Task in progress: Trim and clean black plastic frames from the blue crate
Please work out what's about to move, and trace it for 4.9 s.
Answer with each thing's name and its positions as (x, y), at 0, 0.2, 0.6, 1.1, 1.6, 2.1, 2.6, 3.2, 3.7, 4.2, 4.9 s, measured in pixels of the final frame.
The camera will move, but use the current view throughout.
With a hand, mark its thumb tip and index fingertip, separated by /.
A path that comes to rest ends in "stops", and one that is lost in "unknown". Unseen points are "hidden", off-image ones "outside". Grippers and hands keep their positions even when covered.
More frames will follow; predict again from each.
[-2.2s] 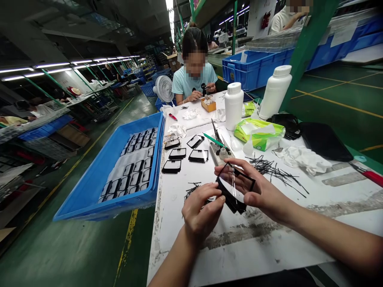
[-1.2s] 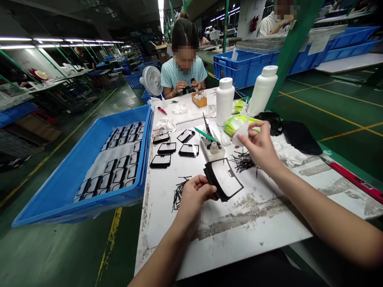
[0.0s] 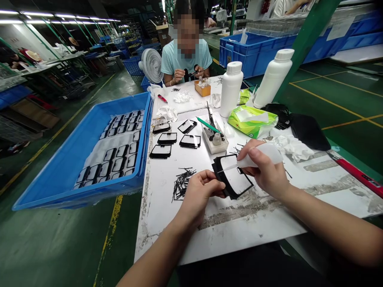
black plastic frame with clear lens: (233, 175) (233, 175) (233, 176) (232, 175) (232, 175) (232, 175) (232, 175) (232, 175) (230, 173) (224, 170) (227, 172)
small translucent squeeze bottle: (262, 155) (262, 156) (261, 156) (261, 155) (262, 156) (264, 160) (264, 160) (264, 160) (258, 155) (248, 145) (243, 134)
left hand: (224, 185)/(218, 183) (225, 185)/(217, 183) (225, 185)/(217, 183) (224, 184)/(218, 183) (224, 185)/(217, 182) (223, 184)/(217, 182) (223, 184)/(217, 182) (222, 184)/(218, 183) (220, 182)/(217, 181) (216, 179)/(215, 176) (220, 181)/(213, 182)
right hand: (249, 150)/(241, 161) (248, 150)/(241, 162) (247, 151)/(240, 162) (248, 151)/(241, 162) (247, 151)/(241, 163) (248, 154)/(245, 171) (247, 155)/(244, 172) (247, 155)/(244, 172) (243, 152)/(241, 166) (235, 145)/(226, 143) (241, 137)/(246, 136)

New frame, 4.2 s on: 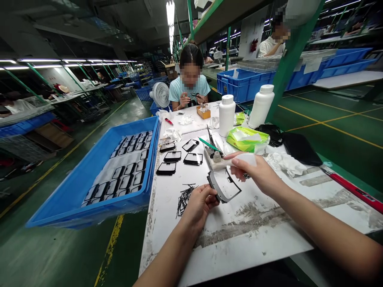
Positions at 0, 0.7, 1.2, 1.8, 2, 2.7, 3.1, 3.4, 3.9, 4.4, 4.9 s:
small translucent squeeze bottle: (242, 160) (241, 150) stops
thin needle-like tool: hidden hidden hidden (223, 147) (218, 166) (219, 172) (221, 177) (221, 179) (221, 179) (221, 179) (225, 155)
right hand: (231, 161)/(224, 159) (240, 153)/(244, 153) (223, 151)/(222, 145) (226, 135)/(231, 140) (223, 147)/(228, 153) (221, 152)/(227, 158) (219, 157)/(227, 163) (219, 159)/(227, 164) (219, 158)/(227, 164) (219, 159)/(227, 164) (232, 142)/(236, 147)

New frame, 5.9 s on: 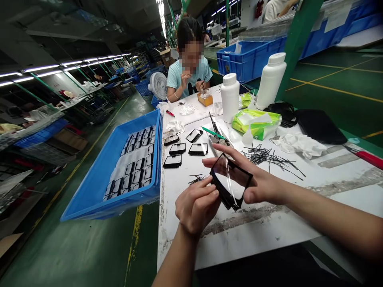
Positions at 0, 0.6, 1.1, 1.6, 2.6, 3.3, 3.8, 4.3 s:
black plastic frame with clear lens: (230, 181) (239, 176) (238, 180) (169, 162) hidden (170, 177) stops
left hand: (219, 194)/(217, 197) (221, 192)/(208, 180) (241, 219)/(211, 160) (178, 167)/(158, 162) unknown
right hand: (245, 204)/(214, 148) (249, 212)/(224, 140) (241, 216)/(226, 148) (237, 160)/(241, 128) unknown

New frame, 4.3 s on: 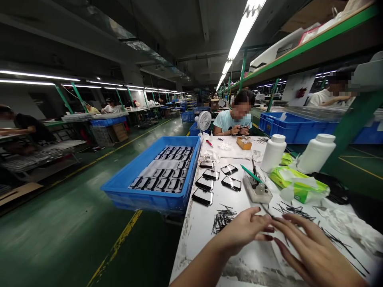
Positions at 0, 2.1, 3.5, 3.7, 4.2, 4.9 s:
black plastic frame with clear lens: (267, 214) (238, 191) (238, 192) (237, 190) (236, 184) (235, 184)
left hand: (269, 216)/(266, 209) (247, 191)/(236, 191) (246, 204)/(231, 189) (245, 201)/(229, 187) (247, 196)/(234, 186) (243, 195)/(235, 187)
right hand: (285, 245)/(272, 225) (295, 217)/(292, 217) (289, 217)/(290, 220) (289, 213)/(291, 217) (286, 206)/(279, 207) (242, 215)/(243, 218)

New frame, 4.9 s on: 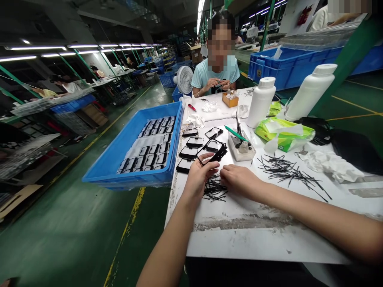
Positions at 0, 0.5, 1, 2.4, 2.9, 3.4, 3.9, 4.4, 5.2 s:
black plastic frame with clear lens: (212, 153) (212, 154) (216, 153) (230, 162) (230, 163) (230, 166) (228, 167) (227, 161) (252, 162)
thin black strip: hidden (236, 188) hidden (243, 166) (242, 167) (243, 167) hidden hidden hidden
left hand: (220, 163)/(213, 155) (220, 164)/(214, 156) (224, 164)/(219, 155) (238, 173)/(233, 164) (238, 173)/(232, 165) (236, 175)/(228, 164) (235, 175)/(229, 166) (235, 170)/(223, 160) (239, 180)/(244, 173)
right hand: (224, 178)/(224, 180) (245, 187)/(245, 191) (246, 184)/(242, 189) (253, 168)/(248, 168) (253, 168)/(249, 168) (249, 166)/(251, 167) (252, 167)/(248, 163) (252, 166)/(245, 154) (256, 165)/(251, 149)

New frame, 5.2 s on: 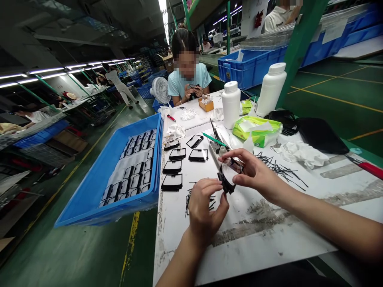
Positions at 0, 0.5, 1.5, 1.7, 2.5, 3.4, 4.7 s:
small translucent squeeze bottle: (248, 145) (248, 145) (248, 145) (248, 145) (248, 145) (247, 140) (260, 164)
black plastic frame with clear lens: (228, 174) (230, 180) (235, 186) (235, 186) (230, 185) (237, 191) (249, 199)
left hand: (221, 194)/(222, 189) (222, 196)/(225, 198) (224, 203)/(225, 206) (224, 204)/(225, 206) (224, 203)/(226, 203) (224, 187)/(221, 184) (234, 193)/(231, 192)
right hand: (231, 179)/(226, 159) (231, 187)/(228, 165) (238, 209)/(231, 166) (237, 207)/(230, 167) (233, 189)/(226, 172) (245, 142)/(250, 136) (244, 160)/(245, 172)

